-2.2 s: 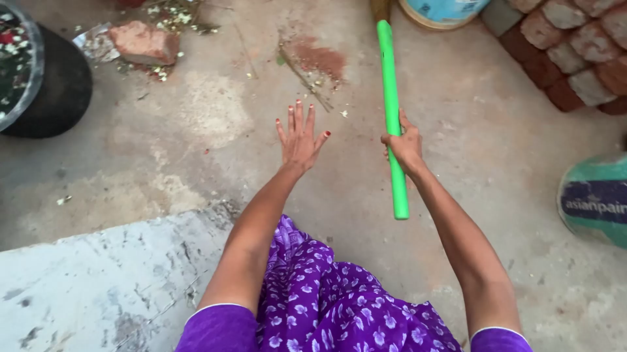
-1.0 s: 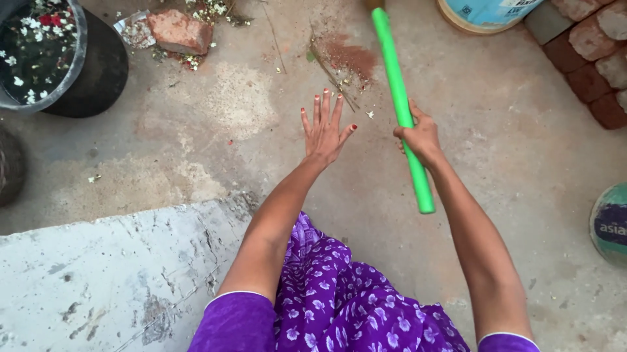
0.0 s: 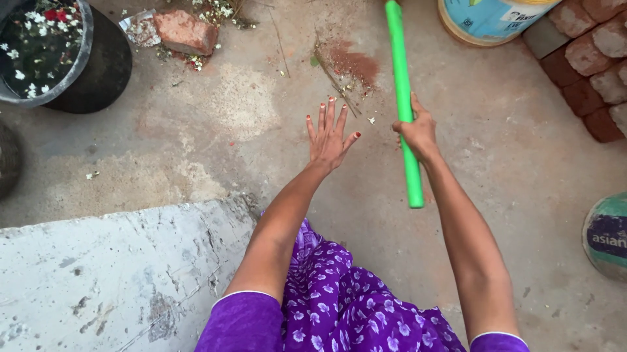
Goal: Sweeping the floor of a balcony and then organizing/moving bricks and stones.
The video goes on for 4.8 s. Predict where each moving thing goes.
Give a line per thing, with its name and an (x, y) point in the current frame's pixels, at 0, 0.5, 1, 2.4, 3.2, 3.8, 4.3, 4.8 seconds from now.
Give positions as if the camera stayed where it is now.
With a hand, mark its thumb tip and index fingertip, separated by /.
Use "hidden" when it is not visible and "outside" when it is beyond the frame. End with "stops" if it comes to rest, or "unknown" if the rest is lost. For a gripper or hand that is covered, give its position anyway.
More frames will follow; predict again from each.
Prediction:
grass broom with green handle: (402, 78) (401, 93) (424, 100) (423, 106) (402, 111) (445, 125) (482, 144) (462, 173)
left hand: (358, 134)/(344, 105) (356, 136)/(343, 107) (372, 136)/(361, 103) (368, 138)/(358, 107) (373, 133)/(363, 102) (382, 133)/(374, 101) (379, 111)/(371, 74) (417, 174)/(433, 135)
right hand: (397, 127)/(414, 92) (403, 144)/(415, 107) (421, 155)/(437, 120) (413, 149)/(427, 119) (414, 183)/(425, 143) (457, 219)/(471, 176) (494, 250)/(510, 208) (459, 235)/(468, 217)

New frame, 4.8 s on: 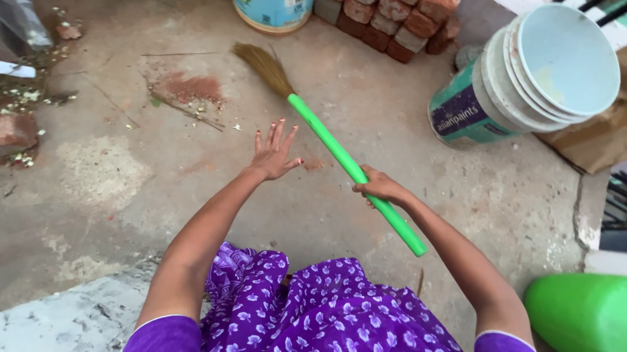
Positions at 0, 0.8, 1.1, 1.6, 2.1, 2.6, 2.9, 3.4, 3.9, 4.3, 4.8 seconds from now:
grass broom with green handle: (330, 143) (324, 146) (326, 144) (327, 144) (328, 142) (346, 131) (349, 130) (360, 113) (331, 64) (383, 34) (487, 158)
left hand: (302, 162)/(294, 126) (314, 168)/(298, 136) (314, 169)/(295, 138) (323, 169)/(307, 137) (324, 171)/(311, 135) (333, 150)/(316, 116) (354, 148)/(342, 113) (381, 111)/(363, 78) (341, 92)/(317, 71) (383, 70)/(341, 57) (538, 184)/(467, 134)
right hand: (355, 190)/(356, 173) (350, 197)/(355, 191) (349, 193)/(358, 188) (348, 193)/(358, 187) (353, 191)/(356, 186) (373, 171)/(372, 169) (374, 161)/(369, 160) (382, 125)/(367, 134) (343, 118)/(339, 119) (394, 115)/(389, 122) (485, 251)/(470, 240)

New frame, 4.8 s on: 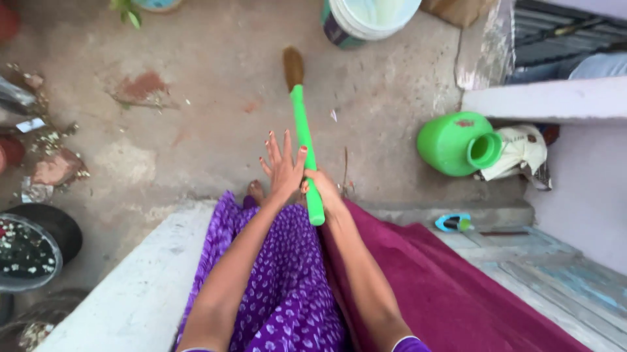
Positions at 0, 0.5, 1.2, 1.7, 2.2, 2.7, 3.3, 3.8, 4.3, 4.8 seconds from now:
grass broom with green handle: (303, 130) (361, 144) (342, 153) (354, 147) (296, 165) (304, 141) (302, 98) (226, 146) (228, 162) (271, 160)
left hand: (304, 150)/(285, 131) (352, 162)/(331, 142) (327, 165)/(307, 153) (312, 158)/(289, 144) (294, 161)/(268, 145) (271, 158)/(242, 146) (240, 155)/(209, 147) (224, 168)/(195, 163) (216, 176)/(188, 175) (229, 166)/(198, 164)
right hand: (305, 170)/(301, 167) (349, 165)/(345, 170) (330, 177)/(330, 179) (343, 175)/(342, 174) (306, 197)/(303, 197) (305, 174)/(305, 174) (303, 129)/(303, 127) (252, 183)/(248, 173) (244, 194)/(242, 185) (263, 189)/(266, 188)

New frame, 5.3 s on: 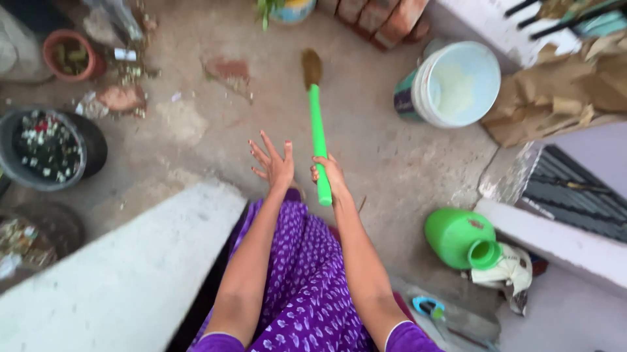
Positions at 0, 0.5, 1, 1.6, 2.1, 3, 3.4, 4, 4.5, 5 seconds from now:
grass broom with green handle: (317, 124) (269, 94) (266, 97) (262, 68) (256, 68) (302, 115) (300, 123) (306, 182) (427, 255) (405, 247)
left hand: (289, 143)/(259, 132) (256, 106)/(226, 101) (252, 97)/(223, 98) (246, 70)/(224, 86) (241, 92)/(224, 116) (309, 137)/(295, 163) (311, 132)/(303, 157) (322, 194)/(313, 216) (413, 267)/(403, 278) (420, 251)/(411, 258)
right hand: (314, 159)/(314, 156) (274, 126)/(274, 122) (273, 126)/(275, 125) (286, 90)/(287, 89) (276, 85)/(278, 86) (300, 97)/(305, 96) (294, 109)/(302, 115) (309, 170)/(314, 173) (429, 246)/(431, 246) (419, 223)/(420, 219)

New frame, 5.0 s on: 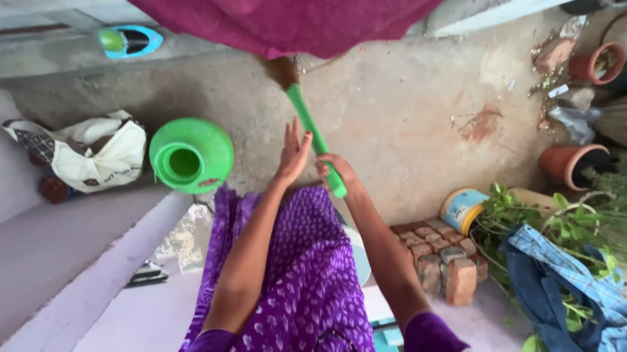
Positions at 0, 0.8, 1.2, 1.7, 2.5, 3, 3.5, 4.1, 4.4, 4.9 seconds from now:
grass broom with green handle: (308, 122) (343, 136) (371, 158) (362, 63) (338, 109) (342, 114) (404, 112) (405, 98) (413, 98) (371, 125)
left hand: (309, 135)/(294, 117) (333, 104)/(323, 84) (338, 111)/(320, 91) (339, 107)/(323, 82) (328, 131)/(313, 111) (357, 137)/(343, 115) (361, 142)/(347, 120) (365, 137)/(349, 114) (362, 139)/(348, 117) (358, 143)/(342, 122)
right hand: (319, 158)/(322, 161) (340, 180)/(342, 177) (392, 232)/(388, 204) (360, 124)/(364, 92) (346, 160)/(346, 158) (350, 178)/(348, 160) (383, 154)/(384, 152) (392, 138)/(393, 138) (405, 138)/(405, 144) (355, 171)/(355, 173)

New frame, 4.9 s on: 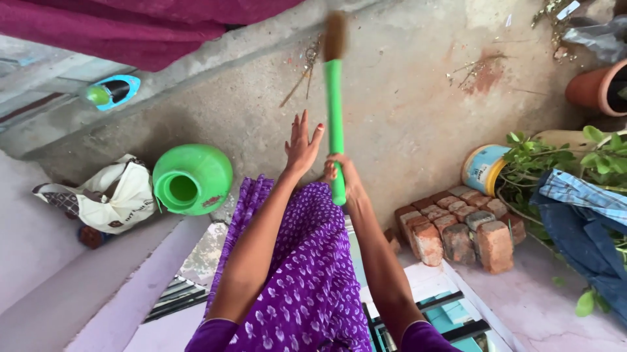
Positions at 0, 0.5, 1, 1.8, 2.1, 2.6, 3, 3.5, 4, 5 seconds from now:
grass broom with green handle: (335, 106) (344, 119) (292, 143) (292, 137) (361, 121) (279, 151) (368, 105) (286, 145) (395, 96) (399, 83)
left hand: (322, 128)/(304, 110) (317, 139)/(299, 124) (334, 142)/(316, 121) (337, 149)/(319, 127) (336, 154)/(316, 133) (339, 154)/(319, 131) (336, 150)/(315, 129) (345, 147)/(327, 123) (339, 150)/(321, 128) (346, 150)/(328, 127)
right hand: (331, 156)/(332, 159) (339, 164)/(338, 161) (317, 196)/(316, 193) (307, 184)/(309, 181) (348, 174)/(357, 155) (298, 184)/(299, 180) (358, 155)/(361, 145) (310, 191)/(308, 188) (386, 145)/(386, 134) (393, 126)/(398, 111)

